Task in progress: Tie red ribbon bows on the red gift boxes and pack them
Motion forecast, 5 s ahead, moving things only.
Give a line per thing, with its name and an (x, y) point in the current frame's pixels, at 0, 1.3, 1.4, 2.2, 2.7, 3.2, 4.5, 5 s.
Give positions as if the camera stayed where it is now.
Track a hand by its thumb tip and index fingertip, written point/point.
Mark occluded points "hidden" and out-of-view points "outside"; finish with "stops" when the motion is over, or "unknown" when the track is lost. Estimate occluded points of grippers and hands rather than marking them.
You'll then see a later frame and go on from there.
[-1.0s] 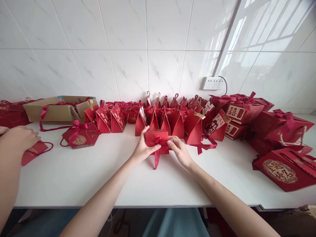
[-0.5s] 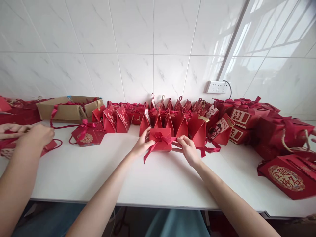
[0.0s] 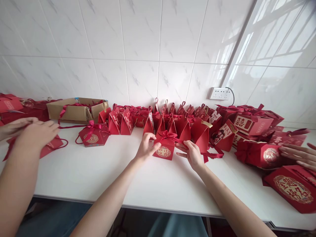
red square gift box with gold print and ribbon: hidden (171, 171) (171, 172) (173, 186) (179, 198) (179, 198) (177, 204) (177, 205)
left hand: (160, 141)/(156, 140) (168, 102)/(172, 103) (166, 103)/(170, 104) (167, 170)/(159, 167) (169, 180)/(153, 190) (166, 176)/(155, 180) (164, 189)/(156, 196) (175, 170)/(176, 178)
right hand: (182, 140)/(185, 145) (198, 92)/(188, 99) (200, 93)/(191, 100) (180, 180)/(195, 181) (192, 180)/(207, 187) (197, 189)/(210, 199) (180, 178)/(172, 179) (177, 176)/(172, 177)

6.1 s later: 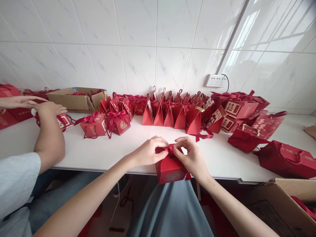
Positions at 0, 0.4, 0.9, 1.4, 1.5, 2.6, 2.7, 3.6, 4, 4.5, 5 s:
left hand: (168, 152)/(169, 154) (171, 150)/(173, 154) (170, 145)/(172, 154) (169, 144)/(170, 154) (169, 144)/(171, 154) (164, 150)/(163, 156) (163, 152)/(160, 158) (165, 151)/(157, 160) (164, 149)/(157, 160) stops
right hand: (172, 147)/(176, 143) (173, 146)/(176, 144) (175, 151)/(176, 152) (179, 148)/(176, 152) (178, 149)/(176, 151) (190, 151)/(182, 153) (191, 152)/(182, 153) (176, 154)/(188, 166) (178, 158)/(186, 167) (182, 151)/(186, 154) (173, 157)/(171, 158)

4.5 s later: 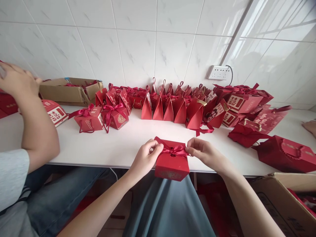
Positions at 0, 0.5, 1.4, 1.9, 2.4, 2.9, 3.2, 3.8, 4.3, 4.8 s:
red square gift box with gold print and ribbon: (172, 161) (171, 163) (172, 160) (154, 157) (148, 157) (149, 156) (150, 156) (151, 155) (140, 150) (140, 150)
left hand: (163, 144)/(155, 155) (162, 145)/(155, 155) (161, 145)/(151, 155) (142, 147)/(136, 159) (139, 145)/(129, 158) (137, 146)/(129, 159) (138, 146)/(131, 159) (150, 156)/(136, 140) (123, 142)/(122, 137) (126, 146)/(126, 141)
right hand: (184, 147)/(187, 150) (173, 153)/(171, 153) (182, 151)/(191, 165) (160, 147)/(170, 154) (154, 144)/(162, 152) (159, 144)/(168, 153) (161, 144)/(170, 154) (174, 135)/(167, 139) (175, 138)/(173, 148) (153, 146)/(161, 161)

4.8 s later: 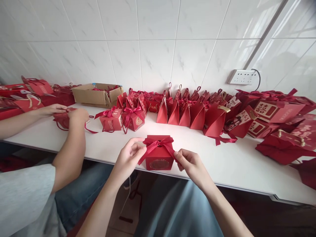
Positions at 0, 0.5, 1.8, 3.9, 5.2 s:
red square gift box with gold print and ribbon: (159, 153) (160, 153) (160, 156) (165, 152) (221, 182)
left hand: (147, 147)/(145, 142) (149, 160)/(150, 161) (161, 143)/(161, 144) (153, 138)/(151, 145) (241, 232)/outside
right hand: (174, 150)/(181, 166) (173, 160)/(176, 175) (147, 165)/(146, 176) (171, 170)/(174, 136) (214, 202)/(280, 164)

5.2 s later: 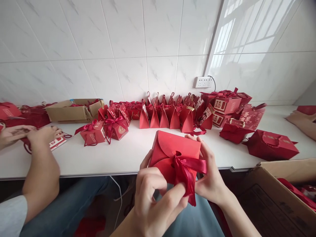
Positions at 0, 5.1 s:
red gift box with bow and cord handle: (118, 128) (144, 136)
left hand: (180, 184)/(186, 185) (142, 143)/(133, 128)
right hand: (177, 178)/(200, 138) (177, 152)/(176, 154)

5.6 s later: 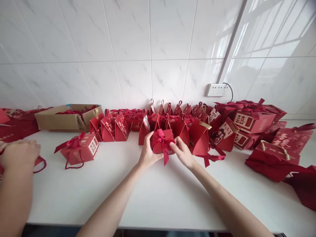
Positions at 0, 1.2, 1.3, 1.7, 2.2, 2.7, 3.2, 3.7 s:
red gift box with bow and cord handle: (162, 142) (167, 145) (165, 147) (162, 145) (174, 141) (168, 147) (165, 153) (165, 152)
left hand: (166, 150)/(154, 131) (161, 149)/(156, 134) (155, 142)/(154, 135) (151, 138)/(151, 137) (152, 140)/(157, 139) (147, 136)/(151, 138) (166, 157)/(159, 139) (152, 144)/(154, 144)
right hand: (170, 141)/(177, 146) (172, 147)/(178, 151) (173, 145)/(179, 149) (178, 141)/(176, 145) (183, 138)/(175, 138) (171, 159)/(172, 139) (174, 145)/(179, 154) (183, 139)/(186, 149)

